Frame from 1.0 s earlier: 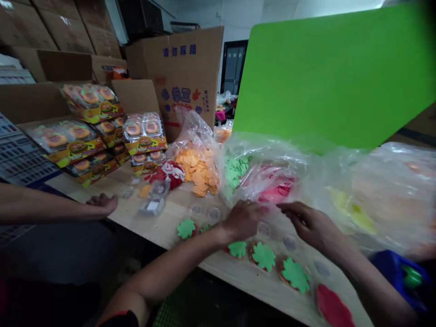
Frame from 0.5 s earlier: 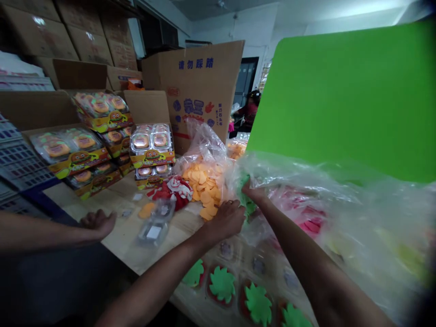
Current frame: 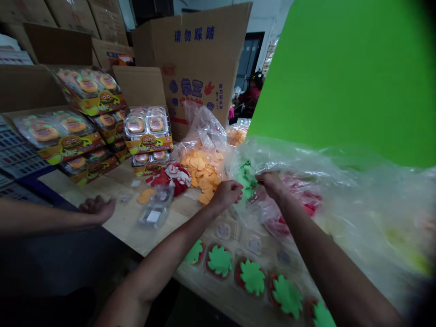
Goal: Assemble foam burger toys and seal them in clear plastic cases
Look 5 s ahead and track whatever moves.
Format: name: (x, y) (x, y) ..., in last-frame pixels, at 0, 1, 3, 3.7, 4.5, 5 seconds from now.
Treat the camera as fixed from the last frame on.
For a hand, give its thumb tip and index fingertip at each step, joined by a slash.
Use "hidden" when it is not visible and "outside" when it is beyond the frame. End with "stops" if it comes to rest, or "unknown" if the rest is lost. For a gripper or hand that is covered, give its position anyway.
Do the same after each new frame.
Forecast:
orange foam bun slice: hidden hidden hidden (203, 235) (210, 261) (204, 244)
orange foam bun slice: hidden hidden hidden (221, 222) (221, 232) (227, 238)
left hand: (242, 189)/(244, 189) outside (216, 200)/(208, 185) (213, 226)/(220, 219) (229, 244)/(228, 231) (214, 225)/(216, 228)
right hand: (251, 175)/(253, 174) outside (320, 292)/(301, 282) (220, 222)/(219, 227) (220, 234)/(221, 238) (229, 245)/(231, 241)

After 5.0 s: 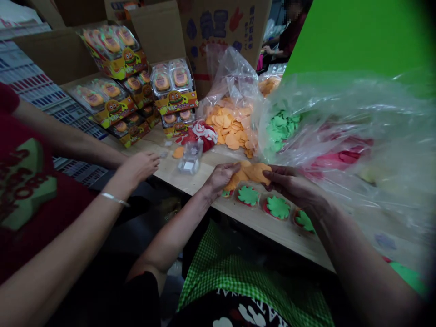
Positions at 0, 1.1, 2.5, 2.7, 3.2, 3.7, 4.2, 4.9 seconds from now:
orange foam bun slice: (235, 180) (214, 196) (213, 189) (209, 186) hidden hidden hidden (225, 181)
orange foam bun slice: (258, 173) (229, 183) (225, 187) (224, 188) (233, 191) (242, 195) (253, 199) (260, 200)
orange foam bun slice: hidden hidden hidden hidden hidden (236, 213) (269, 215) (325, 219)
left hand: (245, 164)/(246, 168) (226, 184)/(221, 180) (219, 190)/(219, 182) (215, 183)/(216, 176) (229, 182)/(233, 175) (231, 181)/(233, 174) (231, 184)/(234, 178) (257, 198)/(256, 195)
right hand: (260, 175)/(260, 177) (236, 181)/(233, 179) (240, 192)/(229, 183) (242, 196)/(228, 184) (236, 186)/(229, 180) (233, 188)/(230, 180) (239, 225)/(236, 212) (329, 216)/(328, 213)

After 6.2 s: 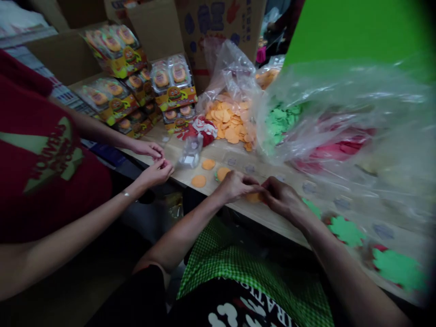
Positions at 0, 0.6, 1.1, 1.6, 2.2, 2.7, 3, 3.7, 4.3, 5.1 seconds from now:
orange foam bun slice: (254, 195) (251, 185) (247, 183) stops
orange foam bun slice: (208, 164) (208, 164) (208, 164) (242, 172) (305, 185) (309, 208) stops
orange foam bun slice: (198, 181) (198, 181) (198, 181) (198, 181) (198, 181) (198, 181) (198, 181) (198, 181) (235, 187) (351, 208)
left hand: (250, 186)/(242, 189) (254, 176)/(249, 179) (244, 180)/(246, 179) unknown
right hand: (261, 190)/(263, 191) (294, 187)/(288, 184) (289, 205)/(280, 191) (281, 199)/(276, 191) (317, 193)/(310, 191) (323, 213)/(323, 216) (337, 221)/(319, 211) (298, 215)/(286, 202) (263, 208)/(263, 189) (356, 215)/(352, 216)

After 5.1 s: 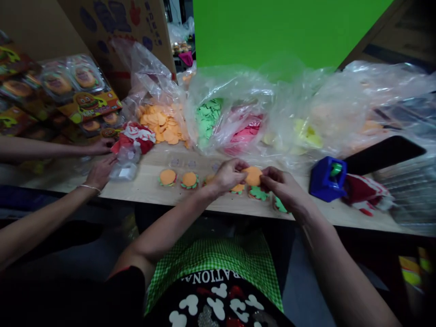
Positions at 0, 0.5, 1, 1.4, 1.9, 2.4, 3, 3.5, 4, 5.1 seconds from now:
orange foam bun slice: (253, 175) (263, 191) stops
orange foam bun slice: hidden hidden hidden hidden (276, 177) (290, 201) stops
left hand: (248, 175)/(248, 170) (254, 183)/(257, 184) (196, 148)/(200, 148) (169, 136)/(166, 132) (272, 176)/(272, 175) (281, 209)/(288, 212) (280, 212)/(283, 211) (279, 215)/(283, 212) (283, 215)/(294, 205) (281, 221)/(290, 207)
right hand: (256, 178)/(257, 180) (272, 187)/(271, 188) (251, 205)/(247, 187) (261, 203)/(258, 183) (309, 194)/(304, 187) (314, 212)/(301, 198) (309, 206)/(292, 193) (313, 206)/(291, 193) (319, 224)/(294, 208) (299, 203)/(292, 203)

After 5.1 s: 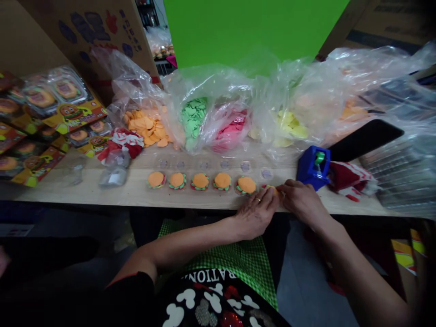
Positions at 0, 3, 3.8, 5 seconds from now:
red and white cloth: (123, 144) (123, 144) (118, 141) (109, 102)

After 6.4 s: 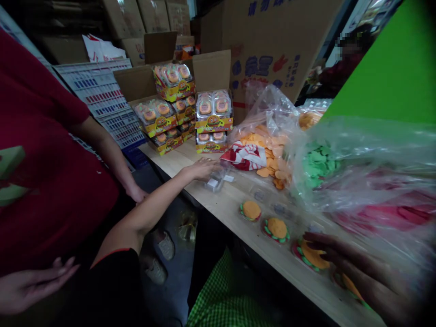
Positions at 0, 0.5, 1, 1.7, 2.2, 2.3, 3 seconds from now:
left hand: (207, 176)/(223, 168) (209, 167)/(221, 168) (207, 170)/(213, 166) (210, 165)/(216, 159) (217, 180)/(212, 165) (220, 186)/(219, 174) (253, 217)/(231, 189)
right hand: (327, 251)/(312, 241) (292, 217)/(279, 211) (266, 190)/(265, 186) unknown

